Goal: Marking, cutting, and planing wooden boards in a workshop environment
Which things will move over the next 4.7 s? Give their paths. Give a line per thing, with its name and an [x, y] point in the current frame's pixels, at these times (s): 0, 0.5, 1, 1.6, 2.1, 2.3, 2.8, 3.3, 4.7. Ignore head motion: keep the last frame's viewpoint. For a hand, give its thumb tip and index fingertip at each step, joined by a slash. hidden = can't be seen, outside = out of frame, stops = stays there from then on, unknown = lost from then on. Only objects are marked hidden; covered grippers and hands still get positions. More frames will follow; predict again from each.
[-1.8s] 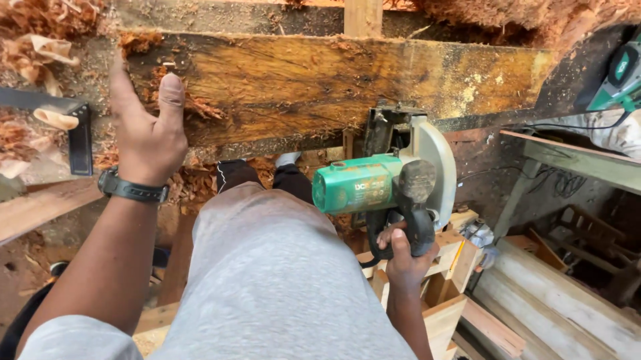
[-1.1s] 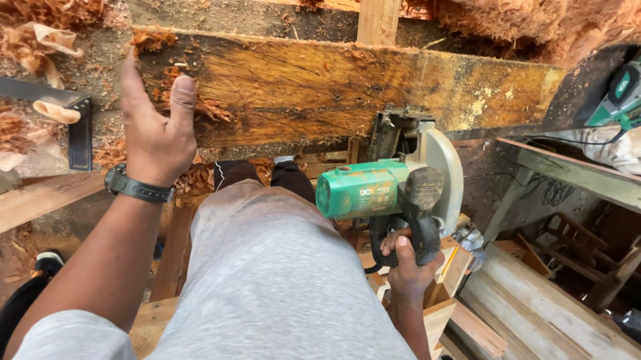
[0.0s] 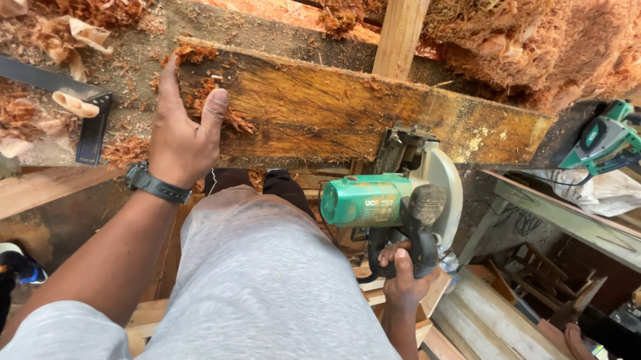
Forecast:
green circular saw: [409, 201] [412, 181] [415, 167] [431, 120] [455, 62] [491, 69] [527, 226] [488, 290] [485, 258]
dark-ended brown wooden board: [301, 112] [299, 107] [298, 103] [292, 105] [300, 110] [301, 115] [340, 115] outside outside
pale wooden beam with a slot: [396, 55] [396, 55] [396, 55] [396, 55] [396, 55] [396, 55] [396, 55] [396, 55] [391, 23]
left hand: [222, 92]/[172, 56] [221, 93]/[171, 57] [220, 91]/[171, 58] [219, 92]/[173, 53] [219, 92]/[179, 61] [219, 94]/[177, 60] [210, 120]/[207, 84] outside [402, 79]/[398, 53]
right hand: [400, 250]/[399, 250] [403, 231]/[405, 230] [406, 217]/[406, 219] [425, 169]/[426, 168] [450, 122]/[462, 110] [476, 147]/[491, 134] [543, 274]/[516, 256] [493, 324]/[486, 323] [489, 272]/[485, 277]

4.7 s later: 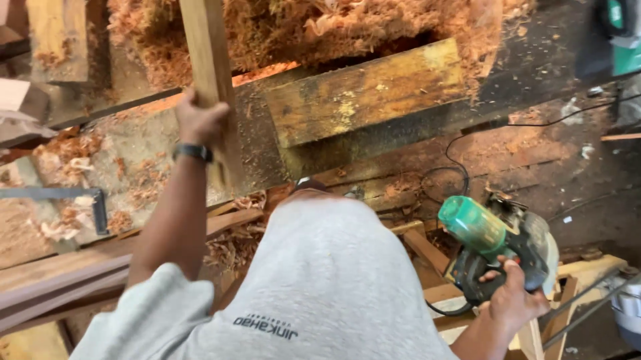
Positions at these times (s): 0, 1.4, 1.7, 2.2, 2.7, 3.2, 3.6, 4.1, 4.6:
green circular saw: [498, 243] [470, 219] [466, 233] [452, 224] [448, 219] [446, 210] [442, 215] [468, 220] [535, 207]
yellow-stained wooden board: [366, 93] [375, 88] [374, 86] [367, 80] [364, 81] [339, 107] [268, 125] stops
pale wooden beam with a slot: [210, 75] [180, 24] [180, 24] [180, 24] [180, 24] [180, 24] [180, 24] [180, 24] hidden
left hand: [223, 103]/[214, 89] [344, 147]/[295, 42] [357, 141]/[308, 24] [353, 144]/[311, 21] [352, 148]/[311, 25] [267, 169]/[263, 106] [179, 177]/[170, 106] [311, 124]/[306, 63] [420, 132]/[441, 80]
right hand: [509, 261]/[516, 272] [489, 245]/[490, 249] [484, 252]/[499, 266] [470, 238]/[472, 243] [463, 231]/[465, 235] [461, 224]/[463, 228] [451, 228]/[453, 234] [476, 231]/[475, 233] [530, 216]/[525, 223]

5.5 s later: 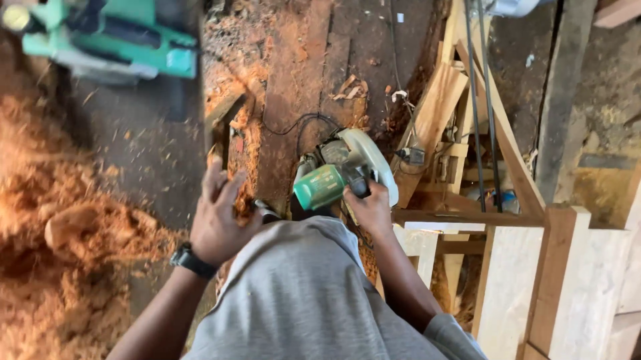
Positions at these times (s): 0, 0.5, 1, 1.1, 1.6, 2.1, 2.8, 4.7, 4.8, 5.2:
green circular saw: [346, 178] [398, 158] [436, 128] [448, 122] [440, 152] [432, 200] [413, 200] stops
circular saw's black power plug: hidden hidden hidden hidden [423, 148] [423, 148] [423, 148] [364, 191] [374, 190] [374, 190]
left hand: [255, 209]/[237, 169] [362, 124]/[376, 77] [431, 4]/outside outside outside [422, 73]/[436, 78] [418, 120]/[429, 126] [409, 144]/[415, 159] [411, 146]/[416, 160] [418, 148]/[418, 159]
right hand: [349, 189]/[355, 195] [395, 171]/[398, 176] [432, 132]/[433, 138] [437, 128]/[438, 136] [433, 156]/[432, 158] [426, 199]/[425, 205] [406, 199]/[405, 200] [361, 181]/[359, 183] [370, 175]/[368, 176] [378, 158]/[374, 157]

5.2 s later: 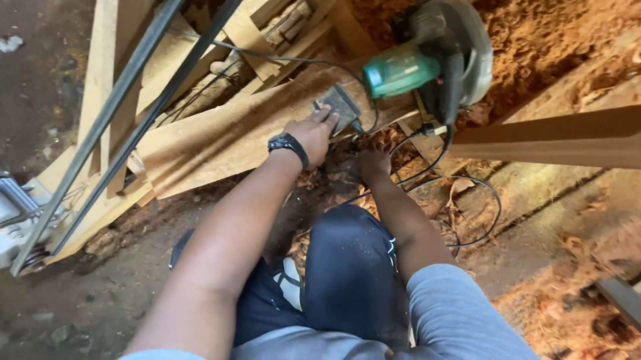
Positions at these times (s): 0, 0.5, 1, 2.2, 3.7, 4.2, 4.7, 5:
planer's black power plug: hidden [354, 161] [356, 139] hidden hidden hidden hidden hidden
left hand: [323, 138]/[335, 114] [325, 139]/[339, 115] [327, 139]/[342, 116] outside/[152, 317] unknown
right hand: [363, 155]/[363, 158] [362, 169]/[367, 157] [356, 152]/[358, 152] outside unknown

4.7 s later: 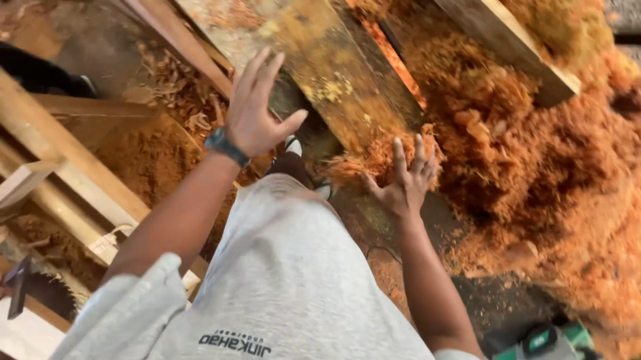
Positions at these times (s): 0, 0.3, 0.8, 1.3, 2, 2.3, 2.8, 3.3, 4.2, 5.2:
yellow-stained wooden board: [335, 80] [335, 80] [335, 80] [335, 80] [335, 80] [365, 89] [376, 103] [336, 78] [345, 97] [360, 120]
handful of orange wood shavings: [386, 160] [360, 106] [298, 1] [376, 101] [411, 169] [436, 204] [435, 223] [410, 142] [430, 176] [440, 208]
left hand: [306, 122]/[287, 63] [240, 138]/[222, 102] [218, 110]/[203, 75] [214, 131]/[203, 102] [253, 44]/[248, 14] [312, 12]/outside [292, 27]/[288, 17] [270, 63]/[282, 31] [267, 60]/[269, 33] [305, 39]/[258, 49]
right hand: [369, 174]/[397, 143] [323, 113]/[340, 82] [270, 29]/[277, 2] [354, 90]/[367, 77] [386, 165]/[395, 151] [453, 194]/[458, 186] [450, 218]/[452, 212] [381, 135]/[394, 121] [408, 166]/[423, 148] [444, 196]/[434, 202]

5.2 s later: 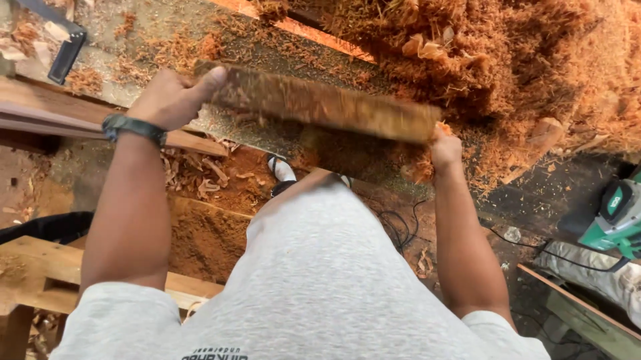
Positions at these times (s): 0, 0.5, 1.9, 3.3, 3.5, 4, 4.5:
yellow-stained wooden board: [320, 104] [306, 101] stops
green electric planer: [619, 218] [619, 218] [619, 218] [619, 218] [619, 218] outside outside
handful of orange wood shavings: [441, 135] [410, 105] [481, 116] hidden hidden hidden hidden
left hand: [223, 70]/[194, 103] [231, 128]/[206, 98] [194, 105]/[196, 92] [363, 58]/[380, 45] [346, 17]/outside [316, 145]/[310, 138] [304, 231]/[292, 234]
right hand: [439, 123]/[432, 133] [412, 109]/[415, 93] [464, 111]/[481, 98] [586, 157]/[545, 110] [503, 145]/[515, 128] outside outside

